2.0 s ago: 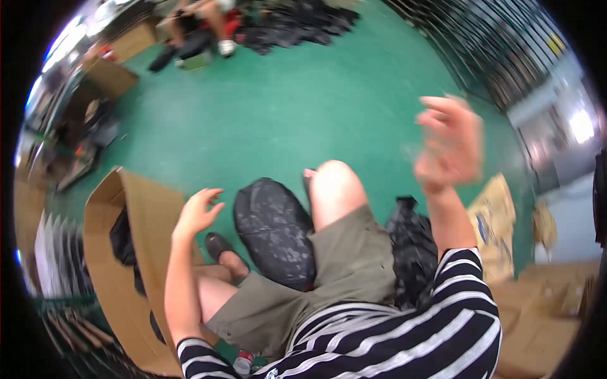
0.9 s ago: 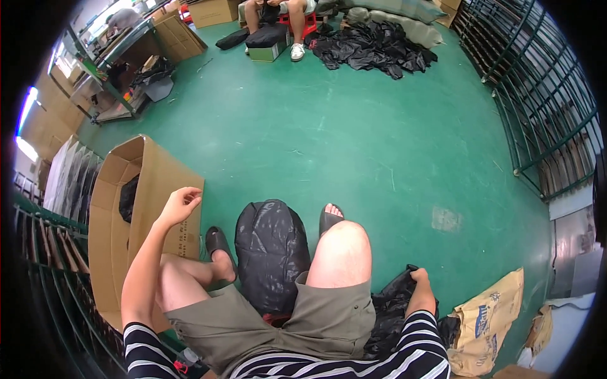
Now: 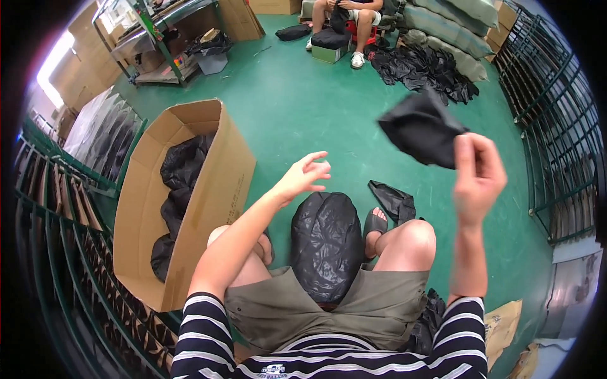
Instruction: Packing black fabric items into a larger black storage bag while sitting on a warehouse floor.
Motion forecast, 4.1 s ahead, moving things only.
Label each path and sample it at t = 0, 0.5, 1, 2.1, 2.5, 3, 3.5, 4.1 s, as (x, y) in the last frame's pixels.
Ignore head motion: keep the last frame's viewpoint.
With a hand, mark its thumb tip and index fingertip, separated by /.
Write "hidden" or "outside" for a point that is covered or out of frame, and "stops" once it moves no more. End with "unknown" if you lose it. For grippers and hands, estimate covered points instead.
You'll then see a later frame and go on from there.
black fabric cover: (424, 130) (273, 150) (253, 152) (318, 180) (310, 170) (316, 169) (332, 203) (360, 222)
left hand: (328, 168)/(328, 158) (267, 140)/(274, 136) (248, 150)/(245, 142) (284, 158)/(310, 152) (335, 205)/(315, 154) (338, 206)/(314, 150) (295, 174)/(285, 145) (305, 204)/(319, 180)
right hand: (459, 142)/(458, 143) (386, 171)/(385, 168) (390, 232)/(392, 229) (406, 165)/(400, 154) (344, 199)/(349, 162) (347, 198)/(367, 157) (363, 180)/(353, 179) (402, 159)/(387, 164)

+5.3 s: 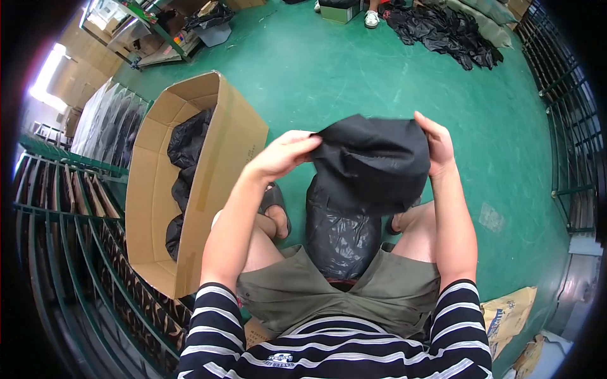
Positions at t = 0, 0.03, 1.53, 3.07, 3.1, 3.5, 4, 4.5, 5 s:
black fabric cover: (370, 163) (365, 158) (341, 183) (349, 188) (348, 189) (346, 200) (340, 208) (349, 212) (347, 208)
left hand: (315, 139)/(329, 144) (305, 134)/(323, 138) (256, 162)/(284, 153) (317, 179)/(315, 185) (319, 179)/(317, 186) (302, 228)/(303, 231) (304, 214)/(306, 220) (315, 223)/(314, 224) (348, 216)/(347, 188)
right hand: (414, 114)/(404, 123) (415, 112)/(404, 121) (411, 140)/(408, 151) (378, 184)/(386, 176) (380, 184)/(388, 176) (381, 228)/(388, 210) (372, 230)/(376, 224) (380, 240)/(381, 240) (378, 235)/(379, 233)

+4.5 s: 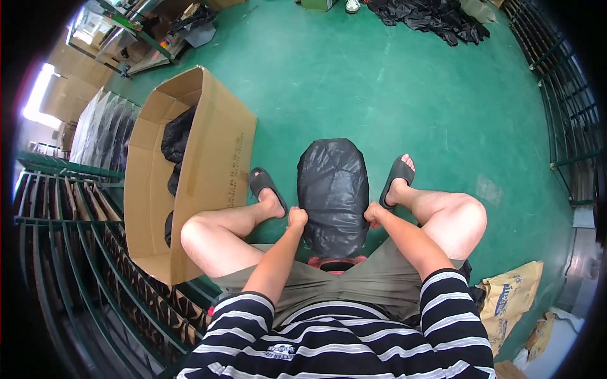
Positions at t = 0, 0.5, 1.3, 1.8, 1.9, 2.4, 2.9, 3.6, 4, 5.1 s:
black fabric cover: (333, 196) (327, 192) (333, 190) (335, 189) (335, 190) (330, 188) (332, 191) (337, 187) stops
black fabric cover: hidden hidden hidden hidden hidden hidden hidden hidden (464, 203) (446, 202)
left hand: (300, 210)/(300, 211) (328, 200)/(323, 171) (330, 209)/(339, 183) (321, 233)/(321, 193) (319, 241)/(321, 201) (318, 245)/(328, 215) (319, 244)/(331, 212) (336, 200)/(350, 161) unknown
right hand: (367, 222)/(369, 221) (363, 216)/(363, 214) (346, 250)/(346, 246) (353, 237)/(350, 227) (351, 238)/(347, 227) (345, 245)/(345, 242) (343, 187)/(343, 157) (350, 267)/(336, 243) (512, 175)/(506, 167) (429, 215)/(433, 216)

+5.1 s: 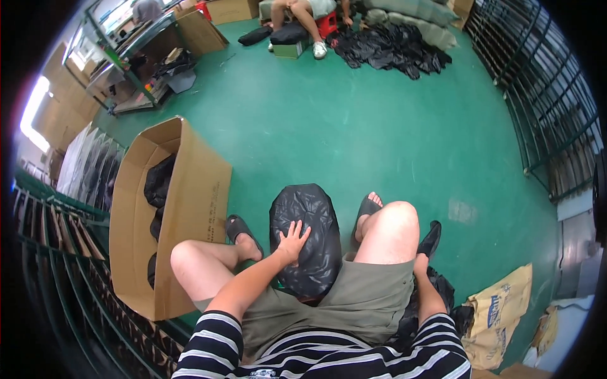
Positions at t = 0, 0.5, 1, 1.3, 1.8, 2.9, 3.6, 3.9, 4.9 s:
black fabric cover: (429, 243) (472, 195) (336, 194) (301, 193) (296, 157) (312, 198) (309, 216) (331, 237) (309, 222)
left hand: (296, 266)/(309, 228) (312, 264)/(321, 241) (318, 167)/(270, 99) (288, 145)/(295, 126) (267, 144)/(283, 141) (239, 192)/(272, 183) (249, 195)/(284, 201) (277, 216)/(302, 223) (269, 186)/(292, 197)
right hand: (410, 259)/(415, 259) (507, 151)/(508, 145) (396, 120)/(392, 110) (324, 116)/(318, 106) (312, 151)/(323, 115) (352, 148)/(340, 156) (348, 144)/(337, 156) (344, 171)/(343, 183) (339, 171)/(335, 172)

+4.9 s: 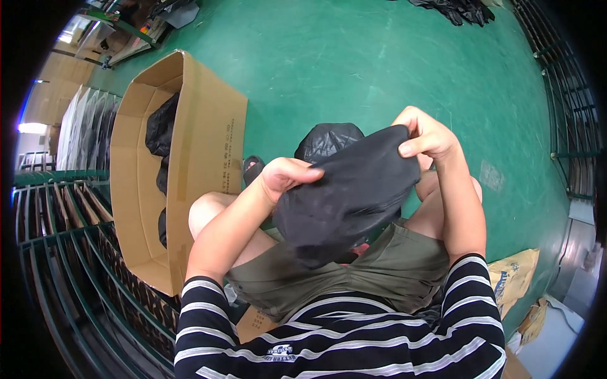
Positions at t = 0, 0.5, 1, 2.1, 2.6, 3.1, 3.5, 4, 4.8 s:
black fabric cover: (346, 194) (352, 184) (328, 167) (344, 151) (344, 152) (340, 221) (333, 133) (339, 178) (343, 180)
left hand: (306, 161)/(337, 179) (279, 146)/(341, 168) (218, 130)/(287, 117) (211, 137)/(262, 106) (222, 132)/(270, 124) (247, 175)/(268, 177) (308, 148)/(307, 155) (314, 215)/(306, 217) (312, 217)/(304, 217)
right hand: (401, 153)/(391, 148) (391, 137)/(395, 139) (418, 149)/(411, 147) (450, 110)/(440, 112) (448, 110)/(429, 116) (414, 187)/(402, 185) (365, 143)/(364, 141) (375, 189)/(377, 189) (381, 204)/(383, 202)

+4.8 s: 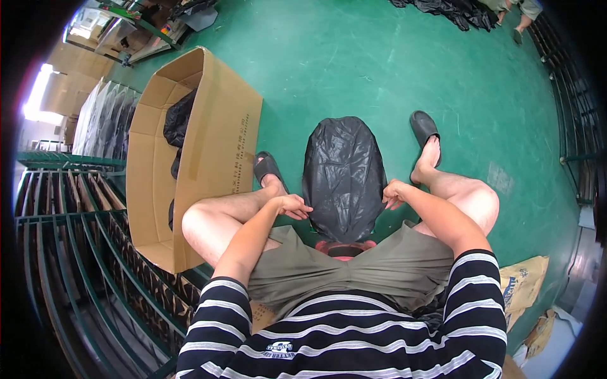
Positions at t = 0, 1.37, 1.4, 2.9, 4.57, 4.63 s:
left hand: (313, 210)/(305, 211) (313, 217)/(298, 218) (312, 218)/(297, 218) (339, 225)/(326, 225) (342, 186)/(331, 149) (342, 188)/(332, 149)
right hand: (381, 202)/(384, 201) (373, 228)/(381, 228) (375, 228)/(381, 228) (368, 243)/(367, 240) (325, 159)/(328, 145) (329, 155)/(333, 134)

